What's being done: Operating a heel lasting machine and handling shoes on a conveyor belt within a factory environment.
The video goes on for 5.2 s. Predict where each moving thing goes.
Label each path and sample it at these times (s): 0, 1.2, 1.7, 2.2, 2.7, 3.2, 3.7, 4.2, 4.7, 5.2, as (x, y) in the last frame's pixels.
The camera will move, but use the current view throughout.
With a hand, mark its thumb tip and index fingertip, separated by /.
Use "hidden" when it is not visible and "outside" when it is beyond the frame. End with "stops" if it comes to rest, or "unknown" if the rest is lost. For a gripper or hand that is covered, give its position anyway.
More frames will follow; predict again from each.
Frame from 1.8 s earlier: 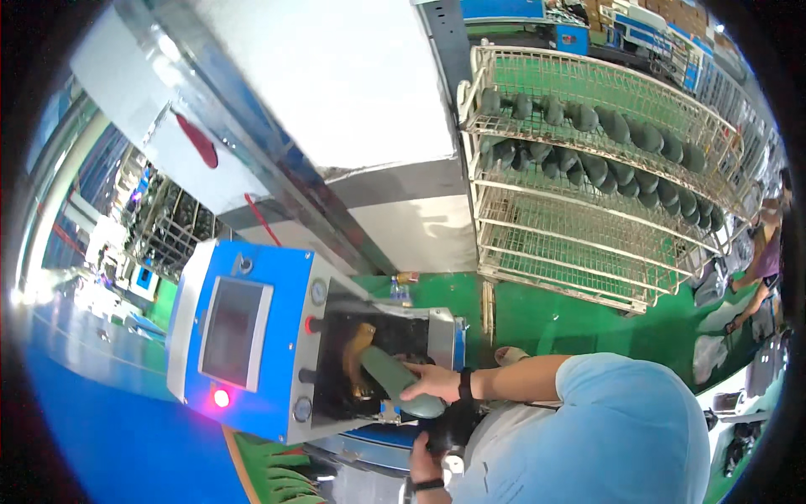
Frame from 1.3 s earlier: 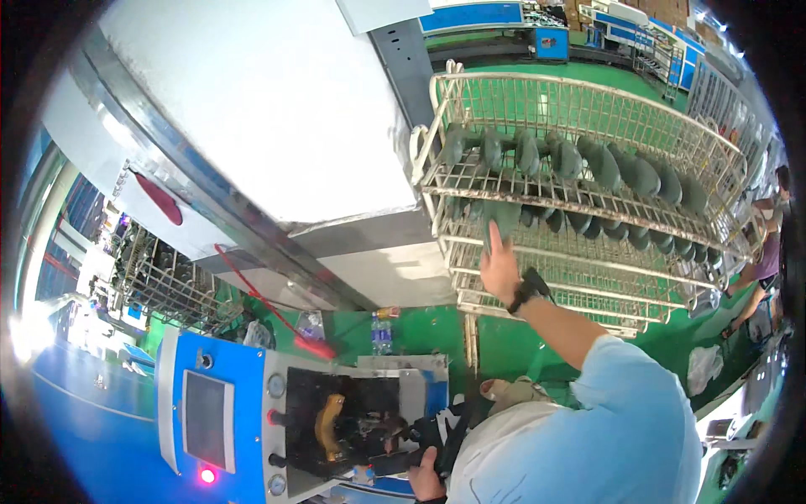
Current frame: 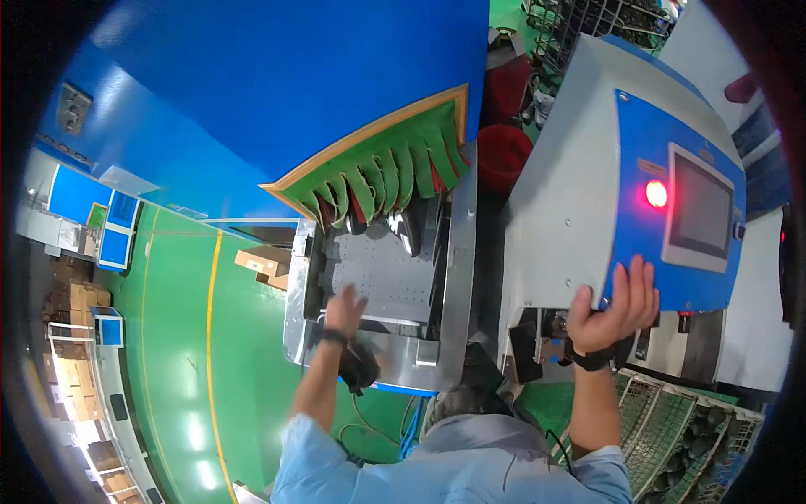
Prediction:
black sneaker with white markings: (358, 365) (358, 365) (358, 365) (358, 365) (358, 365) (358, 365) hidden hidden hidden (315, 369)
black sneaker with white markings: (404, 229) (516, 336) (577, 397) (579, 340) (590, 332) (577, 393) (507, 404) (537, 417) (538, 417) (339, 356)
green shoe last: hidden (475, 370) (589, 368) (589, 360) (590, 352) (590, 344) (579, 363) (670, 471) hidden hidden
left hand: (361, 300)/(351, 296) (490, 438)/(489, 396) (566, 440)/(554, 445) (533, 371)/(534, 378) (528, 361)/(528, 370) (555, 382)/(555, 400) (518, 390)/(520, 392) (545, 401)/(537, 400) (483, 418)/(484, 405) (361, 373)/(349, 366)
right hand: (586, 285)/(620, 261) (524, 399)/(547, 316) (612, 391)/(600, 380) (581, 343)/(605, 304) (584, 325)/(610, 294) (564, 426)/(581, 405) (567, 391)/(573, 366) (664, 458)/(673, 465) (665, 464)/(665, 460) (618, 385)/(616, 374)

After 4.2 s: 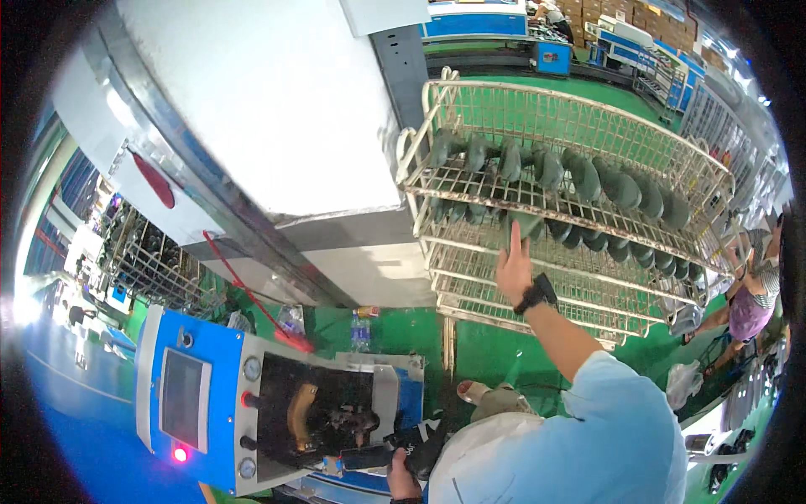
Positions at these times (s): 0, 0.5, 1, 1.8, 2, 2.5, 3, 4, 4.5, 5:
black sneaker with white markings: (422, 447) (377, 470) outside hidden hidden hidden hidden hidden hidden hidden
black sneaker with white markings: outside outside outside outside outside outside outside outside (323, 490) (385, 426)
left hand: (395, 450)/(406, 447) outside/(396, 497) outside outside outside (310, 488)/outside outside outside (347, 503)/(349, 491) (378, 462)/(386, 466)
right hand: (503, 248)/(515, 224) (535, 208)/(533, 206) (404, 354)/(401, 349) (317, 467)/(309, 466) (241, 478)/(221, 472) (242, 475)/(221, 466) (250, 477)/(227, 467) (351, 503)/(325, 472) outside/(287, 466) (372, 408)/(354, 396)

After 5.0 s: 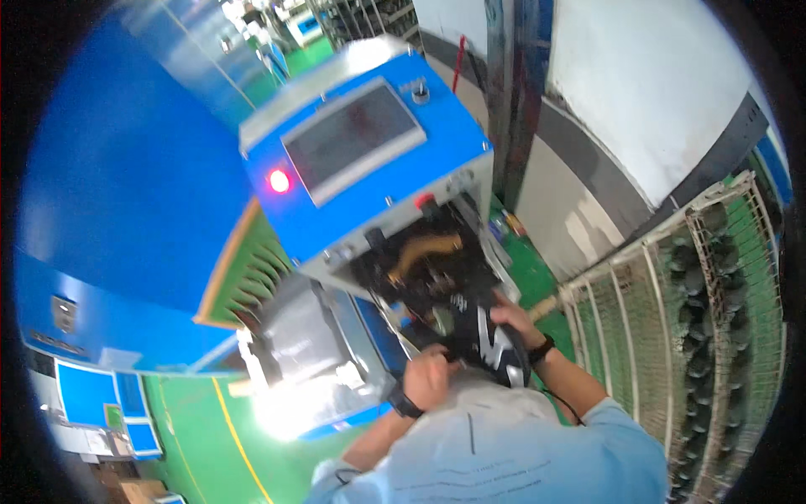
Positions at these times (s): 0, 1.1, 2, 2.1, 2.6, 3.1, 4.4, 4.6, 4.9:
black sneaker with white markings: (489, 343) (440, 297) (466, 397) (451, 390) (441, 375) (515, 377) (305, 404) stops
green shoe last: (442, 320) hidden (453, 308) (448, 307) (614, 339) (700, 357) hidden hidden hidden
left hand: (444, 360)/(440, 366) (413, 355)/(421, 360) (455, 362)/(475, 377) (445, 366)/(462, 370) (414, 355)/(426, 354) (506, 371)/(502, 362) (314, 318)/(312, 310) (268, 284)/(262, 284) (276, 286)/(274, 290)
right hand: (493, 317)/(482, 288) (434, 284)/(433, 242) (478, 368)/(497, 333) (456, 339)/(472, 315) (582, 376)/(611, 356) (700, 370)/(704, 366) (328, 264)/(328, 229) (336, 281)/(335, 243) (328, 285)/(328, 246)

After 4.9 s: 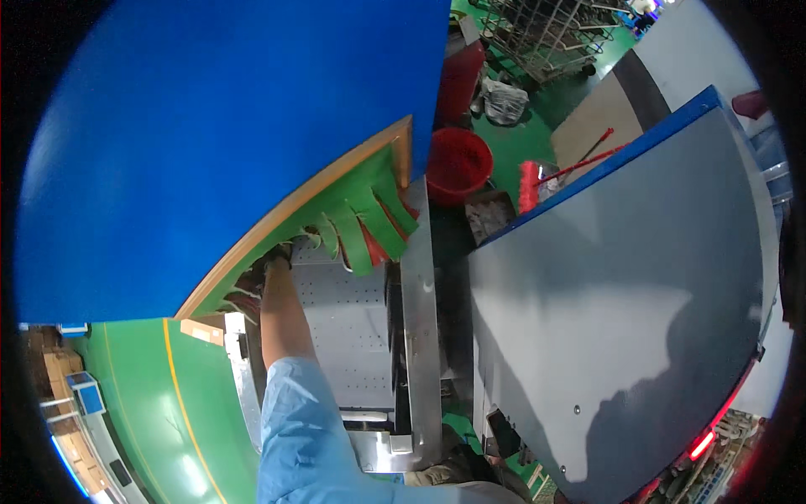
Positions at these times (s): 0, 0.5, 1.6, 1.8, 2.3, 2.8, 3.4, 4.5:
black sneaker with white markings: hidden hidden (578, 495) (589, 465) (588, 430) (588, 434) outside (564, 485)
green shoe last: hidden hidden (556, 476) (576, 443) hidden hidden (578, 446) outside
left hand: (290, 234)/(283, 235) (329, 279)/(312, 273) outside outside (522, 443)/(523, 446) (530, 454)/(527, 455) (540, 479)/(539, 485) (569, 485)/(562, 466)
right hand: (577, 502)/(628, 484) (568, 494)/(610, 476) (576, 491)/(584, 473) (599, 459)/(609, 425) (577, 420)/(605, 387) (582, 424)/(619, 405) (569, 495)/(584, 467) outside

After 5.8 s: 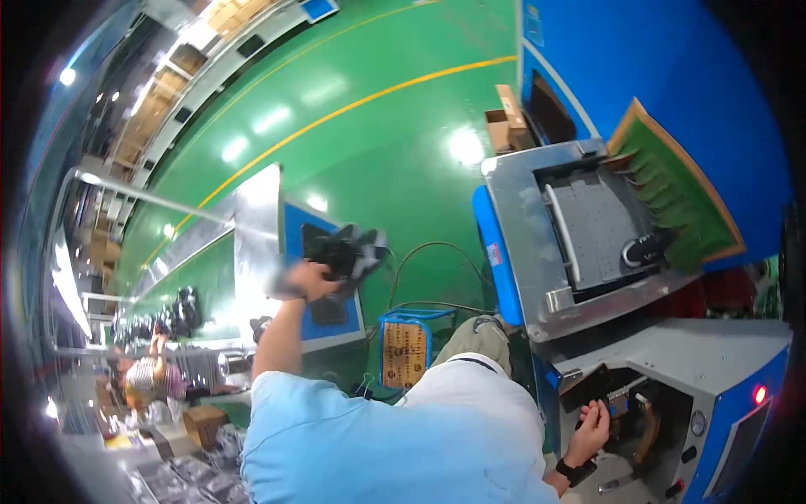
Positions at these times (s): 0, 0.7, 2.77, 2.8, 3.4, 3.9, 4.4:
black sneaker with white markings: (647, 248) (647, 248) (583, 444) (582, 441) (600, 444) (502, 454) (541, 382)
green shoe last: hidden hidden hidden hidden hidden (597, 440) (584, 471)
left hand: (332, 285)/(325, 274) (527, 274)/(539, 260) (569, 410)/(558, 406) (567, 406)/(557, 402) (573, 392)/(563, 391) (552, 431)/(527, 441) (577, 398)/(564, 395)
right hand: (596, 407)/(598, 400) (716, 376)/(738, 380) (614, 441)/(646, 441) (613, 438)/(646, 439) (609, 437)/(638, 451) (537, 474)/(560, 478) (553, 473)/(572, 488)

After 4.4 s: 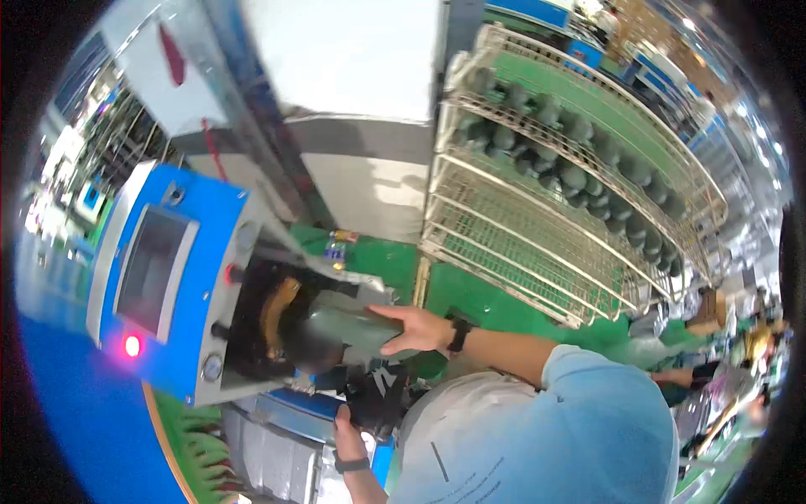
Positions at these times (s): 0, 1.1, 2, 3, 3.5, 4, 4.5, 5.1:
black sneaker with white markings: (375, 393) (376, 409) outside stops
black sneaker with white markings: hidden hidden hidden (251, 437) (310, 420) (327, 349) (383, 335) (329, 321)
green shoe last: hidden hidden hidden (221, 417) (291, 444) hidden hidden hidden
left hand: (344, 404)/(356, 397) (351, 452)/(340, 437) (248, 451)/(235, 458) (278, 475)/(263, 464) (383, 453)/(334, 431) (341, 367)/(325, 375) (387, 351)/(378, 363) (356, 393)/(369, 395)
right hand: (387, 350)/(370, 304) (541, 207)/(543, 201) (213, 391)/(190, 362) (214, 390)/(192, 366) (305, 417)/(265, 392) (347, 361)/(297, 313) (375, 335)/(345, 303) (314, 326)/(288, 292)

